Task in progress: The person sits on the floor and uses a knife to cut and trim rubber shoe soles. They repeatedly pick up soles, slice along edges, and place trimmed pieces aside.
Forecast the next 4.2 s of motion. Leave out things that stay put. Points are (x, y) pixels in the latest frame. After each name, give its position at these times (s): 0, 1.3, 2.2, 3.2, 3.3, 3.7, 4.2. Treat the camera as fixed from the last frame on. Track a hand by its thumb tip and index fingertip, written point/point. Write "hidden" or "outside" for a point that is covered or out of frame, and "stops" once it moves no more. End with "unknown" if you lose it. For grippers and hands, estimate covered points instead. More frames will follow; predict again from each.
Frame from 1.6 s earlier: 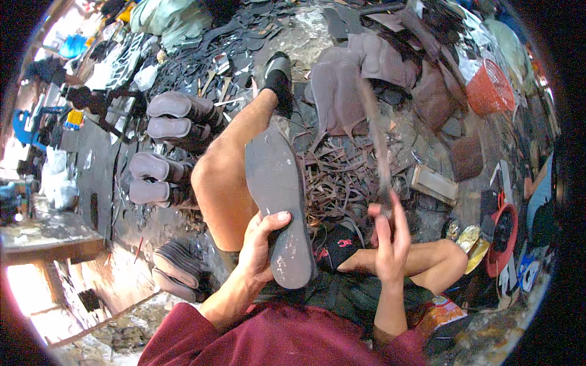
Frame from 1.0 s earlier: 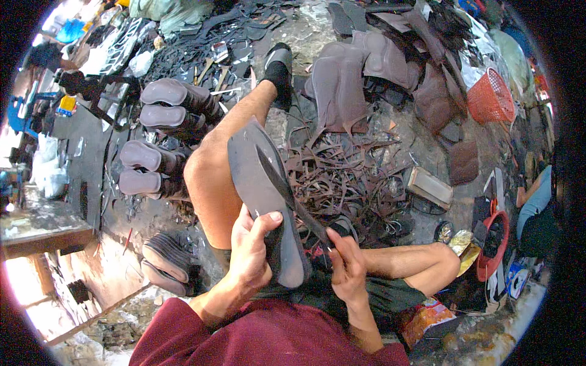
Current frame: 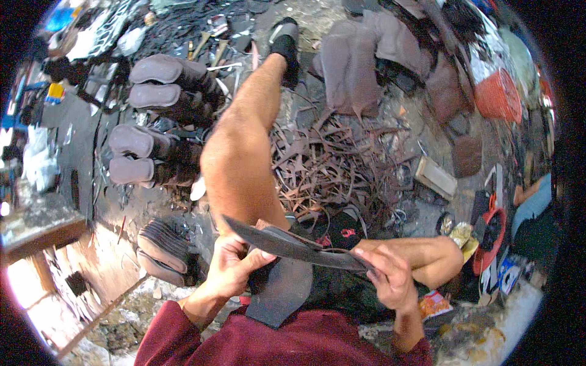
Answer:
long curved knife: (302, 251) (345, 225) (447, 150) (523, 139) (486, 112) (485, 125) (483, 143)
grey-brown rubber sole: (282, 279) (324, 184) (290, 300) (154, 97) (168, 94) (155, 88) (155, 88)
grey-brown rubber sole: (337, 73) (337, 73) (337, 73) (337, 73) (337, 73) (347, 74) (340, 179)
rubber sole with white speckles: (363, 73) (363, 73) (363, 73) (363, 73) (363, 73) (373, 72) (385, 169)
left hand: (272, 253)/(275, 241) (317, 206)/(315, 185) (298, 290)/(309, 259) (144, 103)/(141, 112) (165, 97)/(157, 110) (156, 84)/(145, 87) (335, 162)/(347, 156)
right hand: (365, 269)/(358, 251) (382, 278)/(399, 249) (391, 218)/(399, 176) (484, 169)/(488, 161) (459, 140)/(461, 135) (368, 87)/(383, 86) (421, 173)/(436, 178)

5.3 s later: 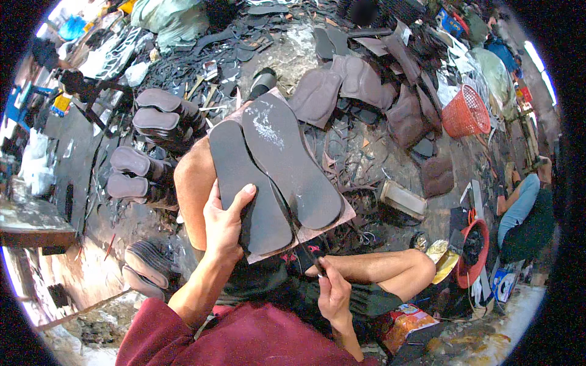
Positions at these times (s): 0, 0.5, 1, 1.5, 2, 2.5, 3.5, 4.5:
long curved knife: (298, 233) (257, 191) (252, 134) (277, 159) (261, 246) (213, 204) (313, 220) (260, 171)
grey-brown rubber sole: (249, 190) (251, 200) (254, 204) (249, 240) (221, 267) (228, 261) (261, 178) (249, 201)
rubber sole with white speckles: (291, 163) (300, 194) (297, 188) (340, 168) stops
left hand: (255, 188)/(239, 172) (260, 210)/(241, 183) (261, 213)/(243, 187) (238, 209)/(227, 182) (213, 206)/(223, 210) (245, 229)/(249, 215) (282, 199)/(291, 191) (265, 233)/(269, 229)
right hand: (320, 276)/(322, 260) (303, 265)/(306, 250) (277, 213)/(289, 193) (274, 262)/(292, 210) (306, 275)/(303, 261) (290, 221)/(273, 198) (340, 282)/(345, 262) (294, 223)/(295, 202)

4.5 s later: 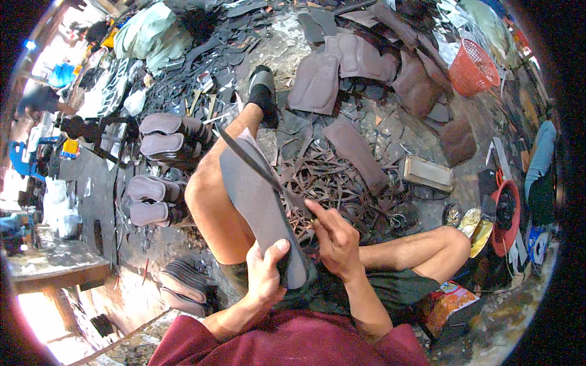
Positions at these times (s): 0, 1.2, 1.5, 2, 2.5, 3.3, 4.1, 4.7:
long curved knife: (267, 176) (241, 233) (243, 221) (327, 172) (320, 224) (388, 125) (386, 105) (363, 152)
grey-brown rubber sole: (263, 209) (260, 260) (286, 270) (272, 172) (264, 185) (316, 209) (176, 297) (179, 302)
rubber sole with white speckles: (355, 154) (355, 154) (355, 154) (355, 154) (355, 154) (355, 154) (355, 154) (338, 196)
left hand: (283, 240)/(288, 233) (266, 250)/(271, 239) (281, 245)/(293, 223) (283, 189)/(287, 175) (276, 203)/(283, 197) (270, 198)/(243, 168) (195, 294)/(189, 303) (256, 211)/(215, 177)
right hand: (314, 222)/(310, 200) (326, 237)/(302, 218) (308, 215)/(286, 201) (364, 260)/(366, 226) (365, 271)/(364, 253) (343, 181)/(343, 173) (379, 144)/(385, 144) (371, 228)/(362, 217)

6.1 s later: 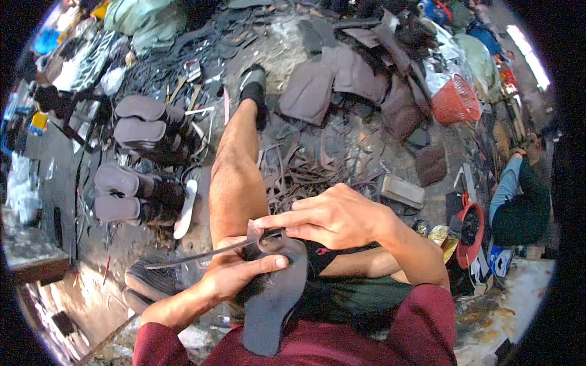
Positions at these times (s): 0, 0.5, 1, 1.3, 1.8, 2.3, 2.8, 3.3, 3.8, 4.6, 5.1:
long curved knife: (215, 253) (345, 172) (315, 226) (262, 173) (225, 211) (259, 235) (225, 235) (326, 138) (318, 251) (252, 131) (332, 177)
rubber sole with white speckles: (275, 293) (268, 166) (250, 194) (249, 204) (259, 270) (253, 284) (265, 290) (263, 175) (253, 196) (264, 211) (227, 205)
left hand: (286, 262)/(283, 240) (308, 190)/(309, 179) (296, 225)/(284, 207) (291, 248)/(276, 222) (236, 230)/(242, 220) (251, 238)/(253, 223) (284, 255)/(280, 242) (290, 195)/(289, 183) (285, 221)/(286, 211) (296, 247)/(289, 229) (253, 260)/(244, 221)
right hand: (302, 233)/(277, 219) (361, 255)/(367, 223) (350, 263)/(349, 247) (315, 222)/(310, 201) (298, 257)/(294, 237) (318, 260)/(312, 243) (292, 219)/(276, 202) (365, 249)/(367, 215) (364, 285)/(363, 271) (295, 198)/(295, 177) (337, 226)/(336, 207)

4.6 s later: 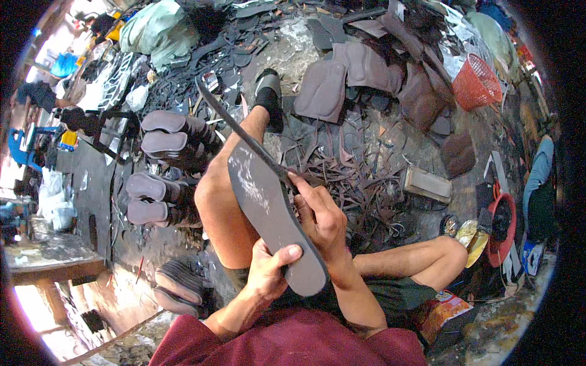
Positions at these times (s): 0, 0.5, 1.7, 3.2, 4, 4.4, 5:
long curved knife: (252, 142) (339, 179) (353, 73) (425, 179) (339, 241) (294, 204) (251, 195)
rubber sole with white speckles: (275, 215) (225, 214) (171, 285) stops
grey-brown rubber sole: (309, 90) (309, 90) (314, 93) (294, 177) (273, 202) (272, 209) (263, 214)
rubber sole with white streak: (332, 92) (332, 92) (352, 90) (317, 126) (312, 163) (317, 178) (303, 191)
left hand: (296, 247)/(294, 231) (253, 258)/(251, 224) (229, 245)/(216, 237) (299, 185)/(299, 169) (267, 199)/(254, 182) (271, 211)/(254, 191) (263, 222)/(249, 199)
right hand: (297, 201)/(295, 181) (346, 227)/(345, 208) (349, 91)/(358, 88) (385, 217)/(385, 218) (369, 283)/(366, 267) (345, 257)/(340, 248) (324, 256)/(325, 234)

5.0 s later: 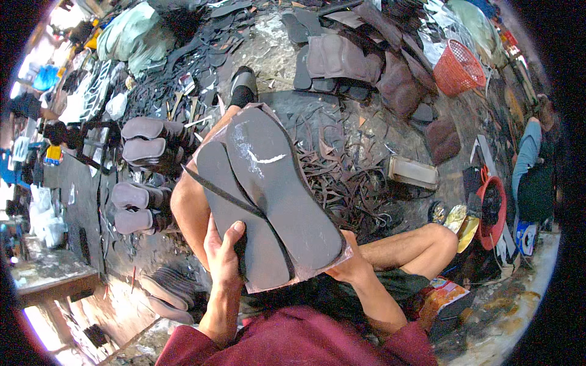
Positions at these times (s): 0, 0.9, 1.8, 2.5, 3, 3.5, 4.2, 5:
long curved knife: (229, 197) (297, 155) (232, 235) (331, 119) (303, 238) (228, 144) (274, 226) (222, 228)
grey-brown rubber sole: (243, 215) (267, 256) (243, 279) (254, 165) (251, 197) (251, 208) (232, 275) (234, 264)
rubber sole with white streak: (284, 188) (299, 148) stops
left hand: (241, 224)/(227, 201) (245, 223)/(240, 202) (259, 252)/(262, 237) (268, 194)/(262, 171) (263, 220)/(267, 205) (268, 245)/(267, 216) (210, 225)/(223, 216) (228, 239)/(234, 231)
right hand: (308, 253)/(307, 230) (299, 273)/(306, 224) (314, 245)/(295, 228) (353, 242)/(363, 195) (352, 276)/(350, 257) (281, 200)/(275, 172) (319, 271)/(318, 242) (309, 240)/(284, 222)

